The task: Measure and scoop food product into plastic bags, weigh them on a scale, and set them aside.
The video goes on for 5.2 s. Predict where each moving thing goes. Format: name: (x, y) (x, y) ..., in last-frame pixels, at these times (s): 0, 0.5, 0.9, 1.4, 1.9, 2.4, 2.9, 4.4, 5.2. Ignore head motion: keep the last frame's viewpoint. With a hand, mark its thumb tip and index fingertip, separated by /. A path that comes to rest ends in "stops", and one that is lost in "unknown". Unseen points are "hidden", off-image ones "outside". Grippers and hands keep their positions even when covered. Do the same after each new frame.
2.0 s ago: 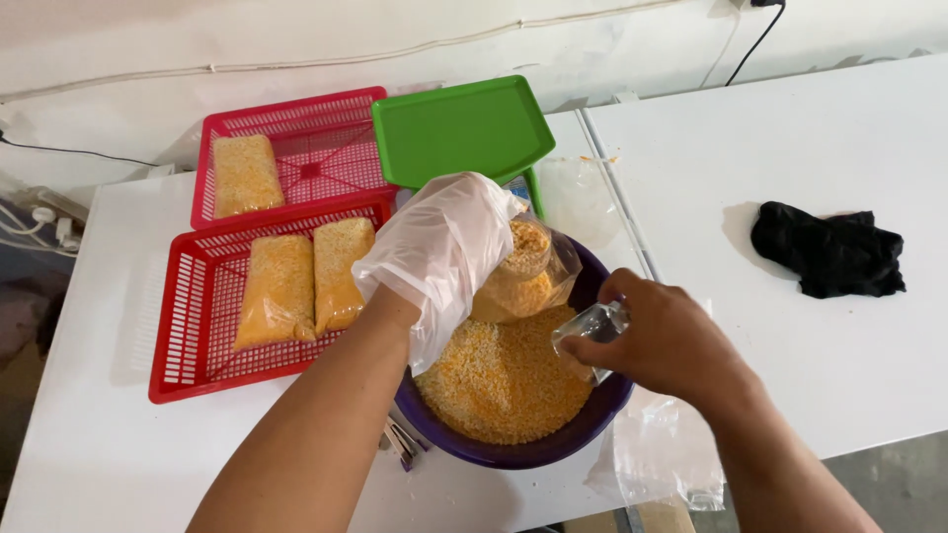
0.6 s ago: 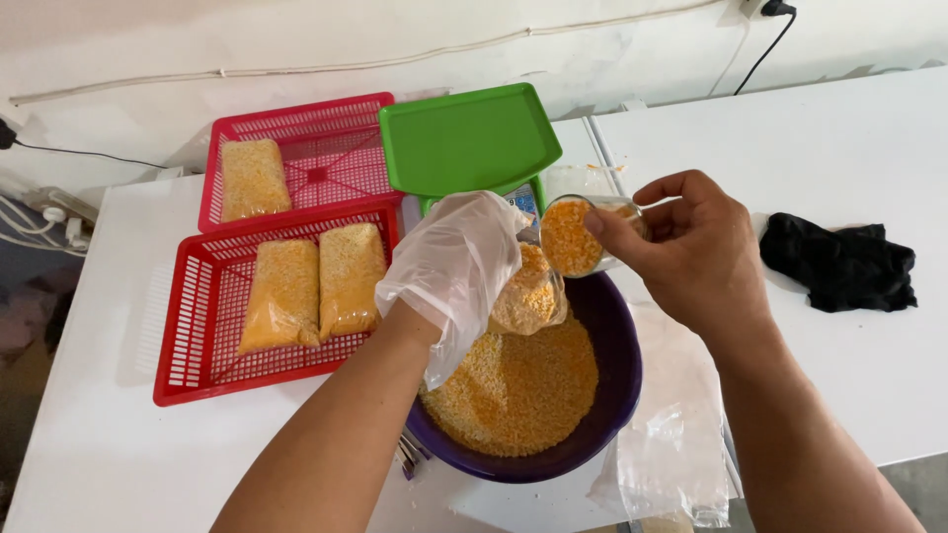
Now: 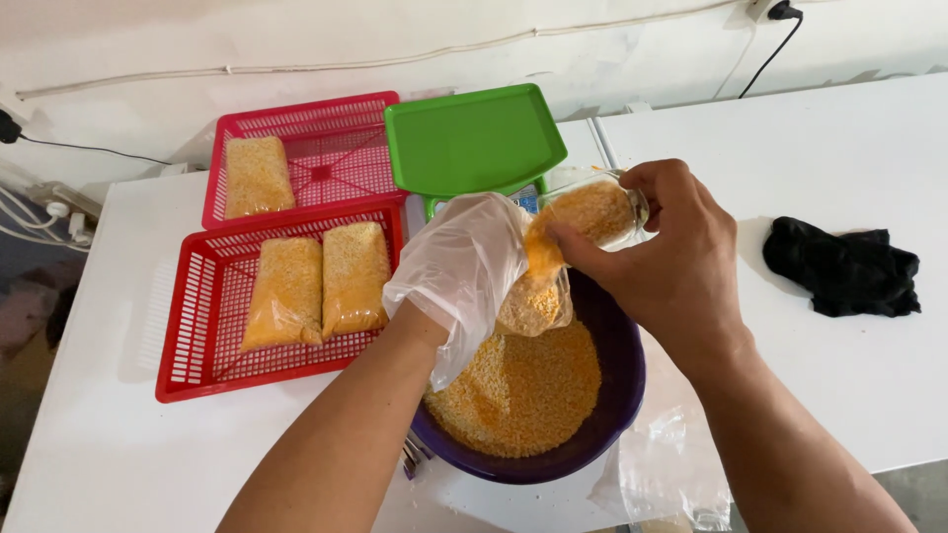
small clear drinking glass: (592, 212) (603, 216) (580, 375) (559, 350) stops
clear plastic bottle-top funnel: (539, 256) (541, 259) (535, 256) (535, 256) (525, 254) (530, 260) (533, 259) (547, 261) (572, 317)
translucent white plastic bag: (459, 277) (459, 276) (455, 271) (454, 273) (427, 297) (437, 360) (444, 379) stops
left hand: (478, 235)/(486, 226) (499, 247)/(505, 243) (468, 228)/(468, 231) (457, 221)/(457, 225) (431, 245)/(441, 233) (498, 292)/(501, 295) (501, 317)/(502, 308) (501, 332)/(489, 298) (493, 322)/(489, 308)
right hand: (558, 231)/(628, 187) (581, 225)/(648, 189) (571, 348)/(599, 346) (568, 274)/(561, 247) (549, 272)/(548, 260) (565, 282)/(558, 267) (573, 278)/(568, 267) (591, 277)/(593, 264) (624, 345)/(621, 337)

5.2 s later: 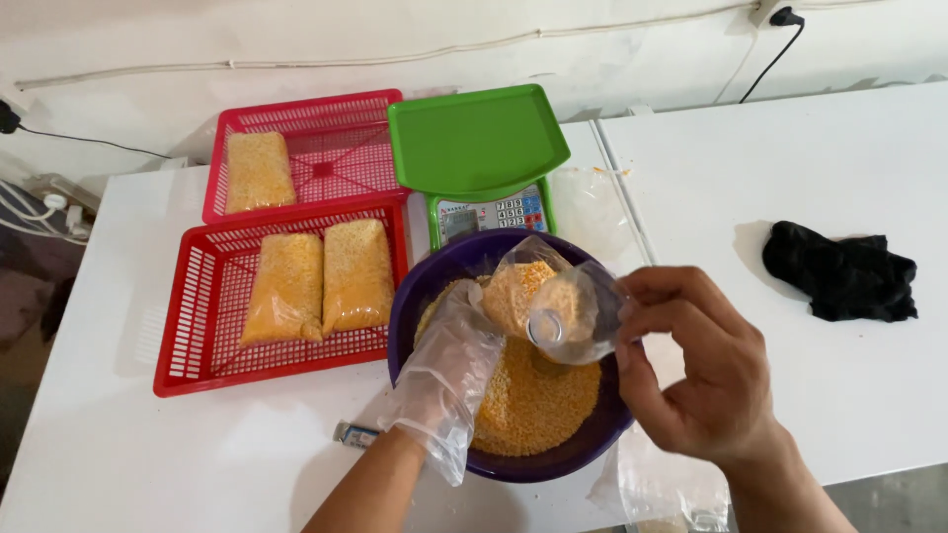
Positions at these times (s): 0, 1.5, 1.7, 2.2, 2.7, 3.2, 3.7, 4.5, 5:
clear plastic bag of cracked corn: (521, 293) (523, 291) (523, 291) (523, 291) (512, 284) (517, 282) (511, 279) (519, 223) (565, 226)
clear plastic bottle-top funnel: (575, 314) hidden hidden (541, 376) stops
translucent white plastic bag: (444, 378) (405, 419) (376, 404) (329, 393) (353, 360) (294, 449) stops
left hand: (492, 319)/(488, 305) (348, 447)/(381, 428) (321, 369)/(333, 366) (253, 404)/(246, 382) (309, 320)/(323, 297) (507, 344)/(481, 234) (532, 330)/(507, 250) (552, 277)/(528, 198) (571, 257)/(511, 198)
right hand: (626, 343)/(623, 334) (526, 316)/(533, 331) (513, 316)/(524, 334) (529, 339)/(570, 350) (521, 310)/(565, 272) (554, 279)/(554, 271) (549, 250)/(532, 241) (548, 333)/(537, 315) (527, 323)/(576, 200)

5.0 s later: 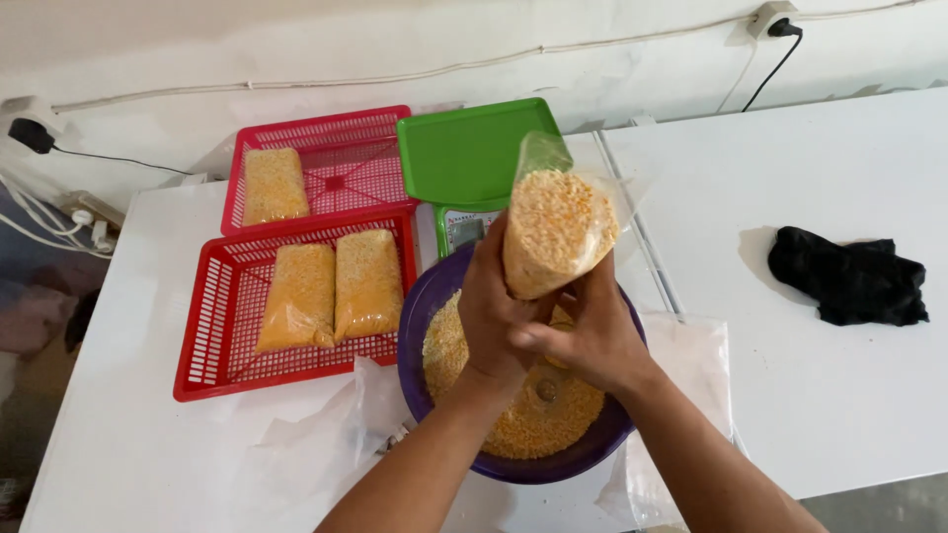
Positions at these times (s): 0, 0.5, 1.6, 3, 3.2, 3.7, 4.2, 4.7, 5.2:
clear plastic bag of cracked corn: (557, 234) (563, 240) (556, 222) (551, 224) (549, 235) (515, 102) (484, 99) stops
left hand: (567, 264)/(509, 209) (526, 289)/(475, 239) (549, 326)/(540, 246) (570, 294)/(530, 192) (569, 310)/(517, 192) (539, 154)/(506, 93) (505, 133)/(475, 90) (496, 140)/(465, 96) (502, 141)/(473, 96)
right hand: (525, 327)/(572, 210) (559, 256)/(562, 201) (600, 303)/(566, 171) (543, 319)/(547, 232) (545, 305)/(546, 232) (516, 181)/(520, 139) (483, 164)/(479, 121) (492, 179)/(485, 150) (488, 174)/(479, 127)

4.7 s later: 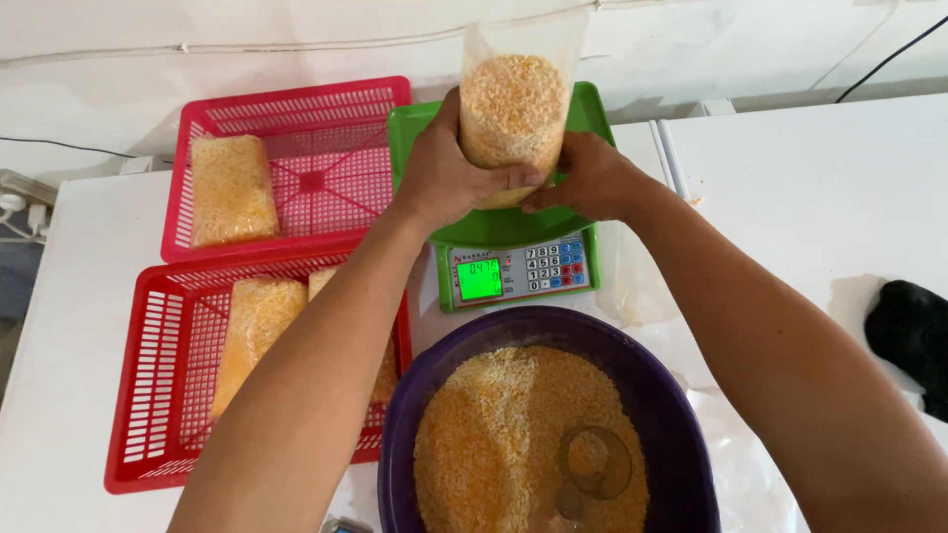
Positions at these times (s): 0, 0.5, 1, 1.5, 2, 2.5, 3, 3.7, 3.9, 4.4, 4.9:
clear plastic bag of cracked corn: (514, 118) (524, 120) (518, 117) (519, 118) (520, 117) (518, 116) (522, 114) (521, 113) (526, 95) (455, 255) (300, 430)
left hand: (541, 177)/(496, 89) (549, 185)/(508, 93) (550, 176)/(503, 90) (550, 178)/(502, 90) (549, 174)/(505, 91) (549, 184)/(499, 87) (552, 188)/(507, 90) (552, 176)/(505, 89) (550, 171)/(503, 77) (513, 354)/(457, 231) (375, 487)/(325, 401)
right hand: (528, 211)/(520, 159) (522, 216)/(514, 132) (517, 193)/(517, 114) (516, 186)/(524, 107) (514, 183)/(523, 104) (513, 191)/(529, 100) (514, 190)/(529, 102) (518, 186)/(531, 100) (521, 178)/(537, 97) (475, 385)/(516, 210) outside

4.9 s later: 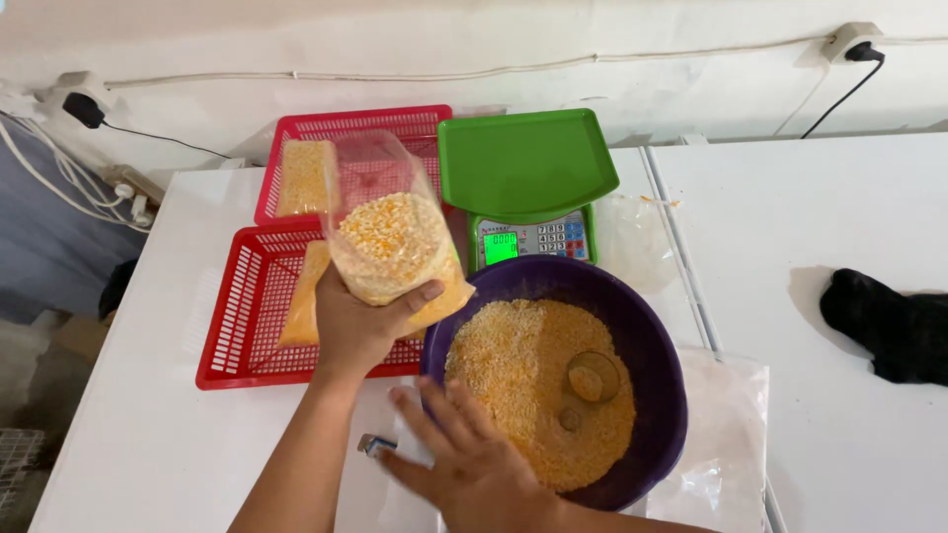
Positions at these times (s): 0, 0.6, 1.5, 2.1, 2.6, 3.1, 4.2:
clear plastic bag of cracked corn: (393, 249) (357, 188) (567, 244) (411, 344) (333, 442) (323, 491) (314, 481)
translucent white plastic bag: (412, 481) (416, 339) (694, 374) (695, 473) hidden hidden hidden
left hand: (437, 286)/(406, 240) (413, 223)/(366, 174) (604, 294)/(567, 226) (454, 398)/(419, 319) (345, 516)/(317, 429) outside/(311, 469) outside/(296, 453)
right hand: (425, 490)/(410, 429) (484, 329)/(476, 312) (697, 300)/(685, 285) (647, 292)/(657, 255) (345, 530)/(363, 442) (343, 525)/(361, 451) outside/(333, 451)

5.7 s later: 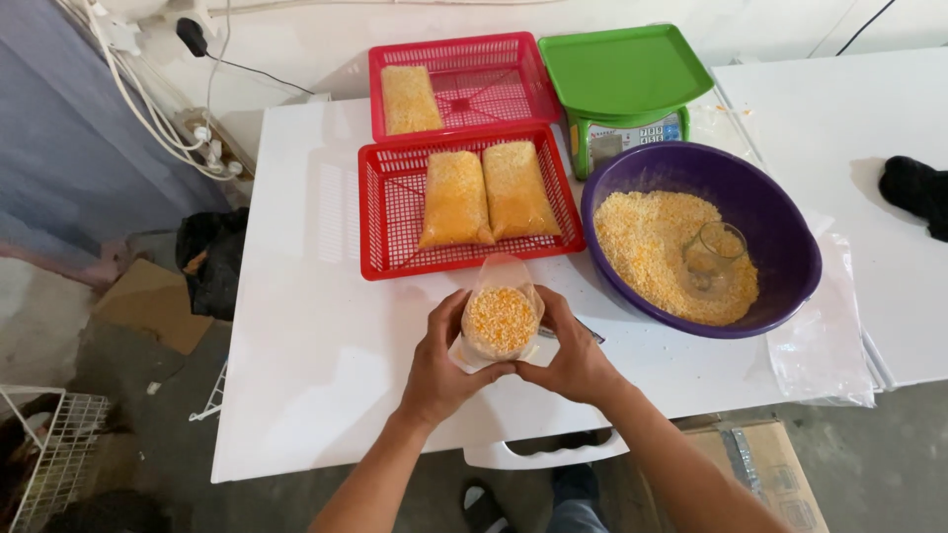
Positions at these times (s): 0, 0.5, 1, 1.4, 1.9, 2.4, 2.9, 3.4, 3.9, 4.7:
left hand: (515, 373)/(471, 292) (507, 360)/(463, 310) (510, 365)/(492, 313) (508, 359)/(481, 303) (510, 357)/(494, 312) (508, 359)/(493, 317) (511, 358)/(496, 312) (512, 358)/(495, 309) (512, 354)/(496, 311) (515, 360)/(502, 320)
right hand: (509, 369)/(532, 288) (515, 361)/(529, 309) (514, 362)/(530, 305) (515, 359)/(522, 308) (516, 359)/(515, 308) (518, 359)/(504, 316) (521, 360)/(509, 324) (501, 363)/(487, 339) (503, 357)/(496, 334) (538, 334)/(524, 313)

